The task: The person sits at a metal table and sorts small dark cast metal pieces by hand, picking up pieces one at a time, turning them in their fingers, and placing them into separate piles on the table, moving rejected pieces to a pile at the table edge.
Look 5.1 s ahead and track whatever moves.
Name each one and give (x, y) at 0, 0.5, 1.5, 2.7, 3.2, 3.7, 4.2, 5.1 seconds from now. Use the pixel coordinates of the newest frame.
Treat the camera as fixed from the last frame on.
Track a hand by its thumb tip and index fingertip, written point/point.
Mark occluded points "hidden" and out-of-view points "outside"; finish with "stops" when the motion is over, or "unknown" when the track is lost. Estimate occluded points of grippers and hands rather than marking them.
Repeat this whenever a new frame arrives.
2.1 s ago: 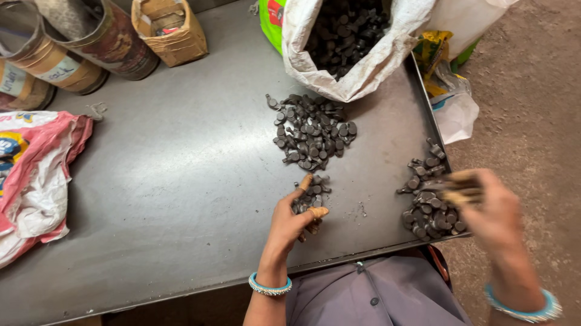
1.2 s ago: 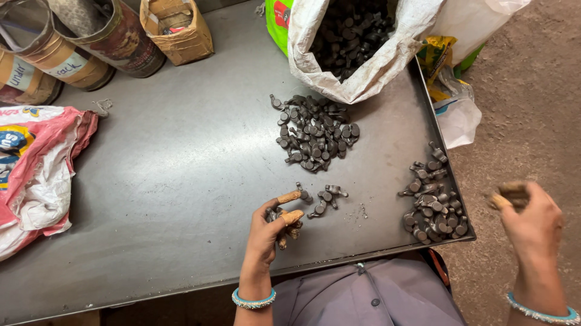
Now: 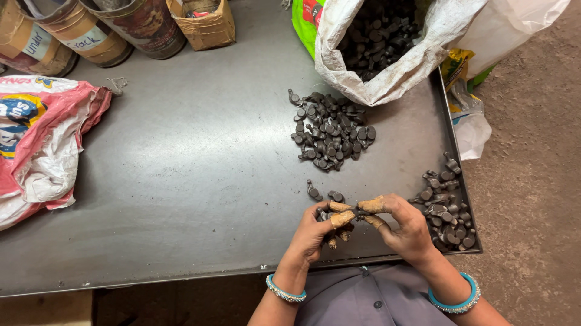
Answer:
pile of dark metal pieces: (331, 130) (331, 130) (331, 130) (331, 130) (331, 130) (336, 127) (327, 150) (324, 147)
handful of dark metal pieces: (330, 225) (341, 234) (333, 225) hidden hidden hidden hidden hidden
left hand: (344, 216)/(344, 208) (344, 207)/(357, 215) (328, 202)/(341, 204) outside (346, 89)/(341, 80) (355, 77)/(351, 70) (345, 111)/(346, 106) (344, 204)/(335, 190)
right hand: (371, 220)/(370, 207) (374, 203)/(363, 199) (358, 209)/(355, 196) (382, 177)/(376, 162) (357, 200)/(349, 186) (380, 103)/(382, 86) (357, 133)/(345, 99) (368, 193)/(366, 180)

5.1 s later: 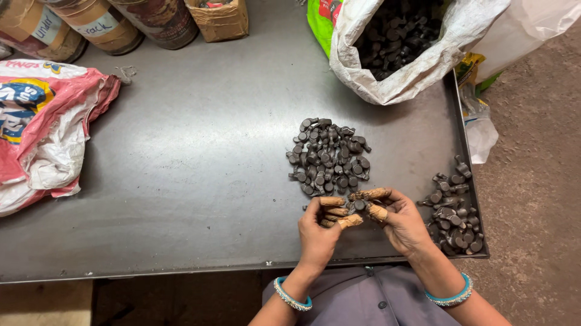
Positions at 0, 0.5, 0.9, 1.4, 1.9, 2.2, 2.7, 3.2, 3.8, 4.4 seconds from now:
handful of dark metal pieces: hidden (323, 219) (337, 226) (335, 226) (289, 213) (304, 210) (329, 201) (329, 222) (309, 212) (279, 198)
few dark metal pieces: hidden hidden hidden hidden (338, 209) (361, 210) (392, 211) (376, 207) (376, 207) (539, 229)
left hand: (349, 218)/(339, 202) (347, 218)/(341, 212) (340, 216)/(338, 211) (336, 211)/(339, 211) (312, 216)/(294, 207) (319, 210)/(305, 205) (338, 201)/(330, 197) (345, 211)/(342, 212) (324, 202)/(322, 200) (289, 198)/(283, 188)
right hand: (373, 207)/(371, 194) (372, 213)/(366, 202) (372, 214)/(362, 205) (367, 216)/(361, 211) (342, 221)/(333, 194) (353, 216)/(355, 195) (397, 206)/(382, 201) (389, 207)/(379, 194) (387, 209)/(381, 194) (517, 221)/(530, 215)

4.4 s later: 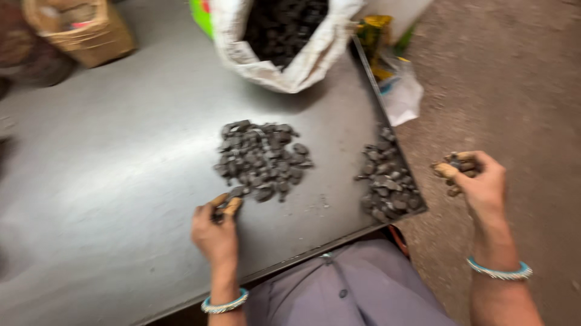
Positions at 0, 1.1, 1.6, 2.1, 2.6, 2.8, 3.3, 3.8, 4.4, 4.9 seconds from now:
handful of dark metal pieces: (221, 210) (271, 217) (292, 232) (289, 229) (255, 205) (255, 205) (256, 205) (283, 221) (293, 227) (270, 224)
small dark metal piece: hidden (300, 199) (312, 197) (310, 198) (423, 162) (437, 178) hidden hidden hidden hidden
small dark metal piece: hidden hidden hidden hidden hidden hidden hidden (292, 196) (311, 198) hidden
left hand: (231, 206)/(222, 198) (290, 209)/(287, 207) (297, 206)/(307, 210) (287, 200)/(302, 210) (271, 198)/(258, 183) (271, 187)/(269, 170) (266, 190)/(262, 182) (279, 201)/(283, 198) (292, 201)/(302, 201) (263, 198)/(277, 204)
right hand: (440, 165)/(450, 156) (310, 201)/(303, 186) (323, 188)/(313, 186) (320, 191)/(319, 189) (434, 166)/(438, 162) (444, 170)/(452, 172) (440, 158)/(448, 156) (308, 198)/(301, 182) (320, 186)/(311, 186) (300, 195)/(289, 176)

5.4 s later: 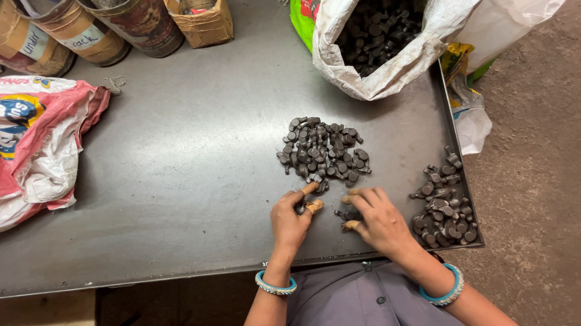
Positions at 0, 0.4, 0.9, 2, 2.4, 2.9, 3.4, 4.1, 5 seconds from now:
handful of dark metal pieces: (301, 206) (313, 205) (323, 209) (321, 230) (336, 234) (335, 234) (334, 234) (331, 228) (342, 224)
few dark metal pieces: (350, 216) (372, 204) (380, 203) (364, 202) (365, 207) (363, 208) (365, 210) (374, 199) hidden
left hand: (318, 205)/(311, 185) (322, 205)/(319, 191) (339, 205)/(337, 194) (326, 204)/(335, 211) (347, 213)/(347, 216) (343, 214)/(347, 214) (339, 207)/(345, 217) (328, 203)/(339, 213) (333, 196)/(353, 204)
right hand: (352, 224)/(351, 202) (381, 195)/(369, 192) (393, 197)/(381, 189) (375, 199)/(375, 184) (379, 204)/(375, 191) (376, 206)/(366, 190) (380, 209)/(370, 190) (386, 200)/(379, 184) (363, 206)/(357, 196)

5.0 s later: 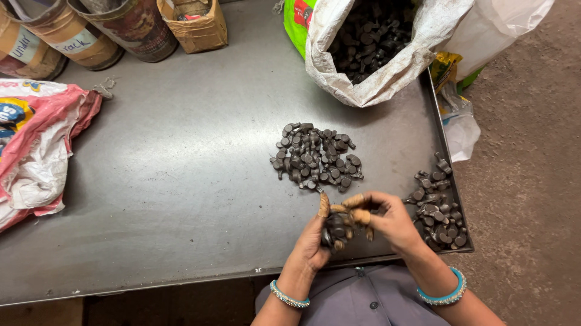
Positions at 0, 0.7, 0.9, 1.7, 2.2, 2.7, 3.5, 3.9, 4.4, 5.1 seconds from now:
handful of dark metal pieces: (334, 229) (282, 201) (286, 211) (326, 233) (303, 221) (308, 224) (322, 229) (308, 228) (313, 228) (338, 238)
few dark metal pieces: hidden (353, 212) (354, 212) (367, 215) (350, 213) (366, 210) (355, 170) (363, 199) (374, 210) (374, 189)
left hand: (325, 201)/(345, 210) (287, 184)/(279, 168) (294, 194)/(288, 178) (326, 208)/(334, 202) (299, 197)/(309, 195) (306, 200)/(320, 200) (312, 199)/(334, 208) (296, 198)/(317, 205) (303, 201)/(323, 207) (327, 205)/(354, 216)
right hand: (354, 212)/(349, 202) (356, 219)/(358, 202) (354, 217)/(358, 203) (370, 209)/(366, 202) (365, 220)/(346, 201) (371, 211)/(368, 193) (353, 184)/(349, 164) (361, 211)/(368, 191) (383, 204)/(373, 195) (368, 196)/(362, 180)

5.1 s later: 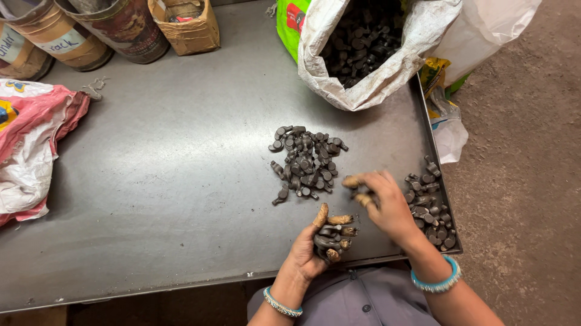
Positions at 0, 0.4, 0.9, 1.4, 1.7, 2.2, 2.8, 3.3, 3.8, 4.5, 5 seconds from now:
handful of dark metal pieces: (330, 242) (299, 232) (301, 230) (345, 75) hidden hidden hidden hidden hidden hidden hidden
few dark metal pieces: (365, 193) (356, 196) (362, 205) (391, 111) (391, 126) (376, 205) (495, 219) hidden hidden hidden hidden
left hand: (319, 209)/(345, 220) (285, 201)/(312, 205) (288, 200)/(313, 205) (316, 48)/(342, 38) (335, 79)/(339, 70) (292, 198)/(266, 149) (287, 200)/(272, 161) (289, 211)/(267, 170) (298, 207)/(270, 159) (315, 211)/(292, 173) (329, 209)/(324, 200)
right hand: (359, 199)/(353, 184) (358, 203)/(358, 189) (370, 202)/(355, 192) (400, 102)/(395, 91) (403, 125)/(385, 106) (385, 212)/(379, 195) (471, 212)/(474, 202) (474, 213)/(487, 216) (322, 194)/(318, 175) (347, 198)/(349, 189) (350, 199)/(344, 190)

